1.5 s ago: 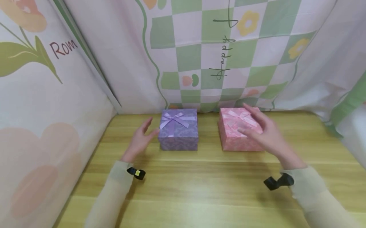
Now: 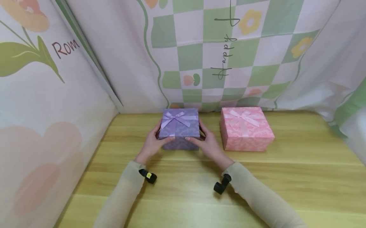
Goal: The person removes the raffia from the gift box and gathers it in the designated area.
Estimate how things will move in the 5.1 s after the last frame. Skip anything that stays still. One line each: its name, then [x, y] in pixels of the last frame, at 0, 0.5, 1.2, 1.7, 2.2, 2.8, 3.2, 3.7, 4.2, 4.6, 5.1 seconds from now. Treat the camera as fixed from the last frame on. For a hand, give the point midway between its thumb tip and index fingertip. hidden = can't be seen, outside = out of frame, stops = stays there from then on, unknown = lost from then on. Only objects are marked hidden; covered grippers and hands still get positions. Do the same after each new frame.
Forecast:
purple gift box lid with bow: [180, 123] [180, 123] [180, 122] [179, 121] [180, 117] [179, 116] [177, 110] [175, 108] [172, 109] stops
left hand: [175, 127] [175, 126] [175, 126] [175, 125] [174, 122] [173, 118] [170, 112] [166, 113] [163, 114] [162, 115] [160, 115]
right hand: [201, 127] [201, 127] [201, 126] [202, 124] [202, 121] [203, 120] [203, 114] [204, 111] [206, 108] [205, 108] [203, 109]

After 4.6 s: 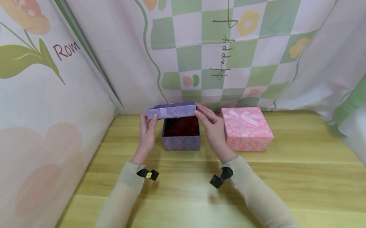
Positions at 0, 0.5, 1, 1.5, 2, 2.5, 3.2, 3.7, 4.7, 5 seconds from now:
purple gift box lid with bow: [172, 110] [172, 108] [165, 106] [145, 98] [131, 103] [126, 116] [131, 131] stops
left hand: [162, 115] [160, 115] [150, 113] [129, 110] [117, 115] [112, 129] [118, 138] [122, 136] [127, 126] [142, 124]
right hand: [204, 108] [202, 109] [193, 112] [173, 108] [159, 112] [151, 125] [152, 138] [152, 135] [143, 138] [153, 141]

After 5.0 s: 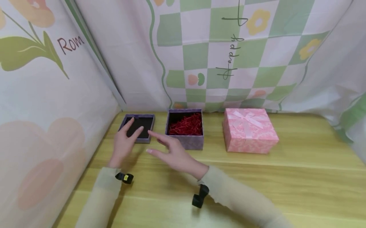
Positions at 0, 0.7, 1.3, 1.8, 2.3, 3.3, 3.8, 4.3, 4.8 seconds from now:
bunch of red raffia: [186, 126] [186, 126] [186, 126] [186, 126] [193, 123] [193, 127] [193, 127] [192, 123] [188, 118]
left hand: [145, 122] [168, 121] [179, 109] [195, 110] [204, 124] [199, 130] [197, 132] [197, 123] [195, 115]
right hand: [156, 140] [202, 123] [201, 122] unknown

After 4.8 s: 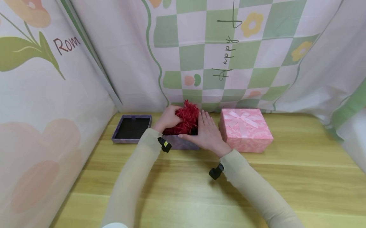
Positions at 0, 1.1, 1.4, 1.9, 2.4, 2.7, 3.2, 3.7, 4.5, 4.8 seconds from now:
bunch of red raffia: [185, 118] [181, 108] [174, 112] [156, 134] [144, 157] [149, 166] [166, 169] [176, 174] [171, 174] [171, 174]
left hand: [192, 115] [189, 98] [180, 106] [164, 126] [152, 148] [156, 157] [177, 160] [185, 167] [183, 158] [179, 154]

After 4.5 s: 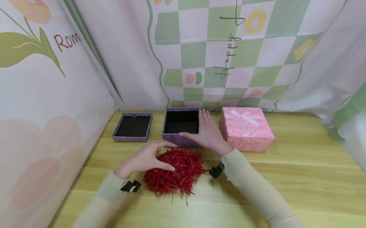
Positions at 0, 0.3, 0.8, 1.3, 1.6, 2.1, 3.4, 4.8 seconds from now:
left hand: [183, 157] [179, 152] [182, 142] [204, 112] [232, 109] [245, 120] [241, 126] [242, 121]

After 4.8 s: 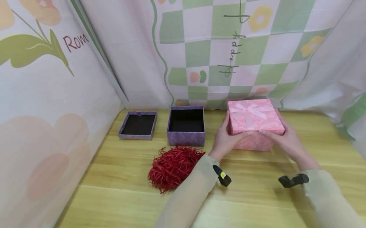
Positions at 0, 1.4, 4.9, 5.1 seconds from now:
pink gift box lid with bow: [255, 117] [270, 103] [301, 132] [301, 132]
left hand: [246, 120] [257, 105] [280, 112] [256, 113]
right hand: [278, 119] [309, 106] unknown

